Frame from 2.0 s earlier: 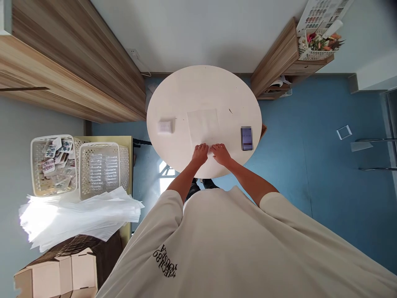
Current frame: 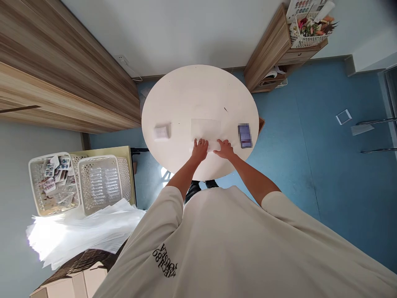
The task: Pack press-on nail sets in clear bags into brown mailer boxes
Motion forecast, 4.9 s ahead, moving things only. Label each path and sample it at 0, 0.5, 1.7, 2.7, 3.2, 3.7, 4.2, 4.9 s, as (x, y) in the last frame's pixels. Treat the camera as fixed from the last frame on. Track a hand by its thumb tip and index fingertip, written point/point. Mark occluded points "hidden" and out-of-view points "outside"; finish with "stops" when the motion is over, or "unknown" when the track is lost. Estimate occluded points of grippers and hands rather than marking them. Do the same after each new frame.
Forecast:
left hand: (205, 153)/(208, 141) (206, 154)/(210, 142) (204, 150)/(209, 146) (194, 151)/(190, 150) (197, 148)/(193, 146) (205, 150)/(204, 147) (204, 151)/(207, 148) (201, 157)/(207, 146)
right hand: (214, 151)/(217, 141) (215, 151)/(218, 141) (216, 150)/(218, 145) (207, 149)/(206, 146) (208, 153)/(201, 147) (209, 152)/(206, 143) (211, 152)/(208, 142) (212, 157)/(207, 146)

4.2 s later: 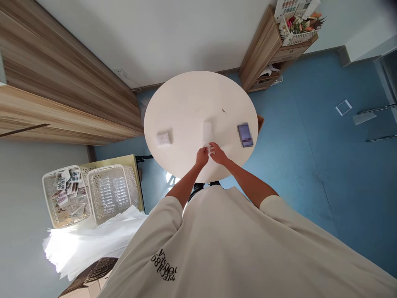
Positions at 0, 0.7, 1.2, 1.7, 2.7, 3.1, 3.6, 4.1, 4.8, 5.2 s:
white foam wrap around a nail set: (208, 137) (208, 138) (206, 146) (206, 151) (204, 147) (203, 146) (204, 144) (203, 144) (195, 144) (180, 138)
left hand: (206, 153)/(209, 150) (203, 159)/(209, 148) (201, 168)/(206, 156) (199, 170)/(205, 158) (200, 155)/(201, 155) (199, 154)/(198, 148) (198, 161)/(203, 150) (184, 163)/(185, 153) (192, 152)/(194, 145) (173, 151)/(174, 141)
right hand: (213, 154)/(209, 144) (214, 158)/(208, 148) (214, 167)/(207, 156) (213, 168)/(206, 159) (208, 154)/(206, 152) (208, 151)/(208, 145) (208, 156)/(206, 149) (205, 154)/(203, 148) (200, 152)/(200, 146) (188, 145)/(186, 139)

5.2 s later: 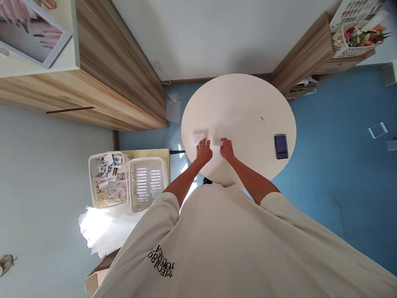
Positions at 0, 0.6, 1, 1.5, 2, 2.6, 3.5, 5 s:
white foam wrap around a nail set: (217, 139) (210, 134) stops
brown cardboard mailer box: (98, 280) (98, 280) (98, 280) (98, 280) (98, 280) (128, 262) (124, 263) (240, 153)
left hand: (209, 151)/(211, 142) (202, 154)/(204, 143) (204, 159)/(204, 148) (219, 186)/(216, 174) (198, 222)/(189, 213) (154, 278)/(147, 275) outside/(132, 294) (237, 182)/(244, 168)
right hand: (223, 148)/(221, 141) (216, 145)/(213, 137) (221, 152)/(218, 145) (233, 172)/(227, 167) (203, 203)/(195, 201) (155, 270)/(149, 271) (137, 287)/(134, 282) (256, 174)/(249, 163)

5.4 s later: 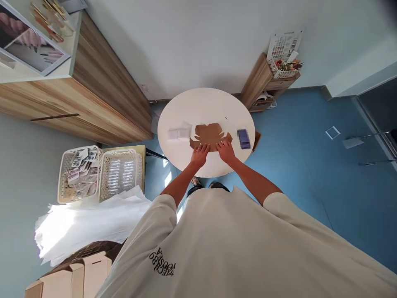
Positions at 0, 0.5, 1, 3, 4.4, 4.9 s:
left hand: (203, 155)/(210, 145) (206, 159)/(209, 152) (210, 157)/(210, 152) (210, 156)/(211, 150) (205, 150)/(202, 144) (205, 149)/(203, 152)
right hand: (219, 151)/(215, 145) (219, 156)/(215, 153) (219, 155)/(217, 155) (215, 153)/(212, 143) stops

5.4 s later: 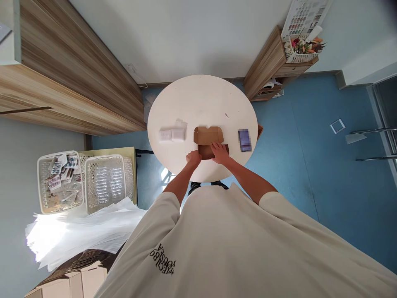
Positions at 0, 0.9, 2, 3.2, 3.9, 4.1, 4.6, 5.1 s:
left hand: (199, 156)/(198, 156) (206, 161)/(207, 145) (205, 161)/(207, 146) (203, 161)/(206, 147) (202, 159)/(205, 147) (191, 147)/(192, 139) (180, 134)/(179, 129) (180, 135)/(181, 130)
right hand: (211, 158)/(209, 144) (213, 158)/(211, 146) (221, 153)/(220, 144) (219, 153)/(220, 153) (213, 159)/(213, 145) stops

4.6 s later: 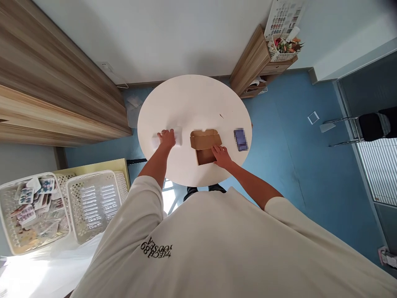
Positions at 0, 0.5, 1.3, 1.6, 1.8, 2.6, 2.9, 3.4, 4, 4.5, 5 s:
white foam wrap around a nail set: (177, 137) (176, 138) (197, 143) (204, 151) (210, 154) (207, 156) (207, 156) (207, 156) (207, 156) hidden hidden
white wrapped nail set packet: (156, 141) (156, 141) (156, 141) (156, 141) (156, 141) (156, 141) (160, 140) (160, 140) (197, 145) (209, 155) (210, 156)
left hand: (175, 139)/(173, 134) (177, 140)/(177, 135) (195, 148)/(194, 143) (202, 153)/(201, 150) (205, 155)/(205, 152) (184, 148)/(184, 145) (160, 147)/(153, 145) (162, 147)/(153, 145) (191, 148)/(193, 144) (204, 159)/(207, 152) (204, 160)/(208, 153)

